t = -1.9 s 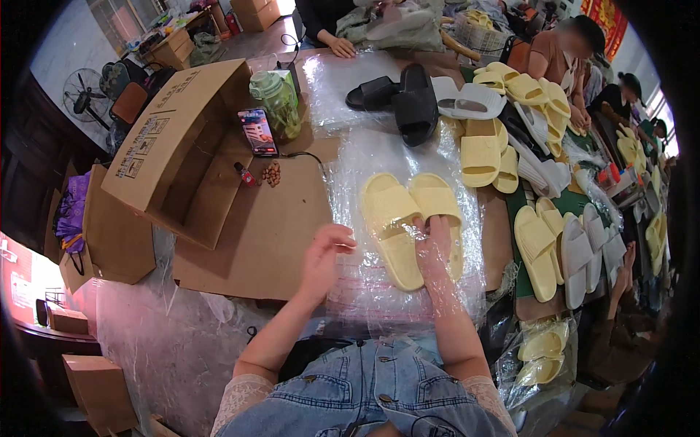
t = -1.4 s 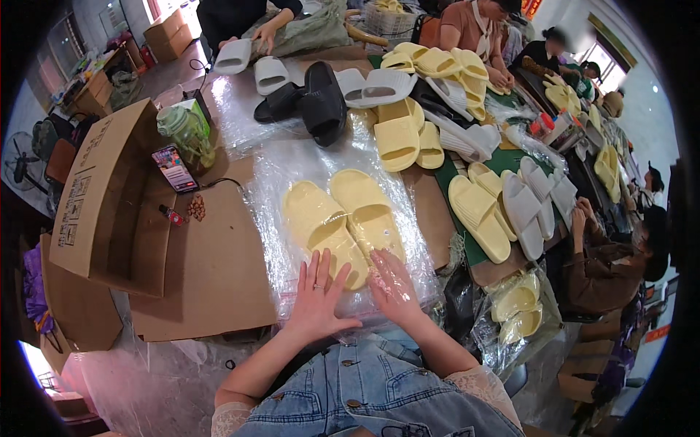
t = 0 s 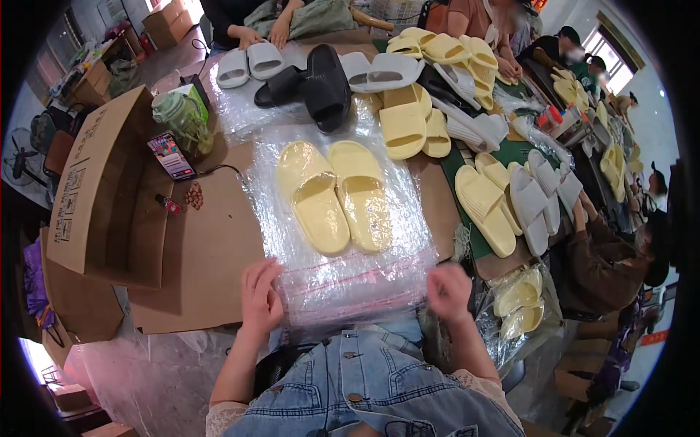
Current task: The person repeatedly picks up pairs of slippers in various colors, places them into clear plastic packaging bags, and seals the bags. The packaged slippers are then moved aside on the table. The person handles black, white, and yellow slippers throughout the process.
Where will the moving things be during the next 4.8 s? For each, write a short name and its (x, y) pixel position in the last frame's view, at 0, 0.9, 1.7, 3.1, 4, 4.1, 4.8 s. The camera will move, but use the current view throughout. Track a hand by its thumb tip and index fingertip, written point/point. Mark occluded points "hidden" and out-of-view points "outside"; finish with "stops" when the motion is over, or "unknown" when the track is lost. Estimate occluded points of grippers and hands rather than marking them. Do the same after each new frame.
clear plastic bag: (339, 213) (337, 210) (336, 201) (333, 193) (335, 198) (335, 199) (328, 195)
left hand: (271, 290)/(280, 271) (281, 258)/(283, 269) (284, 256)/(281, 270) (342, 283)/(306, 247) (332, 281)/(300, 239) (330, 281)/(297, 239) unknown
right hand: (421, 286)/(418, 277) (408, 226)/(415, 230) (386, 242)/(403, 212) (355, 252)/(370, 220) (353, 251)/(368, 221) (353, 251)/(368, 221) (325, 192)/(339, 194)

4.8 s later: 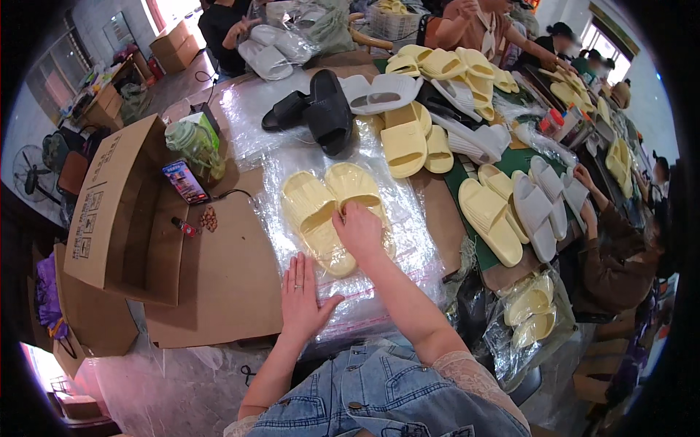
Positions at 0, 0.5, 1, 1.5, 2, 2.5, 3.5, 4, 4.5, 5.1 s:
pair of yellow slippers: (334, 215) (331, 208) (366, 234) (363, 237) (510, 336) (487, 356) hidden hidden hidden hidden
clear plastic bag: (337, 215) (333, 210) (366, 234) (363, 237) (511, 339) (488, 361) hidden hidden hidden hidden
pair of light grey slippers: (540, 205) (540, 205) (540, 205) (540, 205) (540, 205) (540, 205) (540, 205) (540, 205) (545, 207) (412, 233)
right hand: (334, 212)/(347, 214) (330, 210)/(337, 205) (352, 236)/(374, 230) (356, 234)/(366, 235) (505, 340)/(516, 336) (483, 364)/(482, 358) (442, 352)/(441, 349) (523, 220)/(530, 212) (552, 211)/(558, 200) (433, 226)/(433, 219)

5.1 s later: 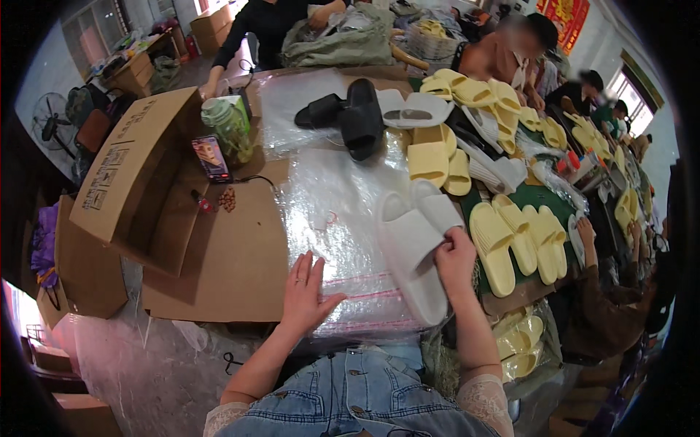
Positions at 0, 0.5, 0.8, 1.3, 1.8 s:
pair of light grey slippers: (422, 246) (400, 246) (447, 273) (446, 292) (418, 302)
left hand: (341, 297)/(319, 261) (342, 295)/(322, 264) (354, 281)/(347, 238) (341, 259)/(348, 252) (361, 262)/(364, 254)
right hand: (442, 243)/(444, 236) (407, 247)/(413, 244) (453, 275)/(450, 268) (448, 296)/(449, 284) (429, 308)/(429, 296)

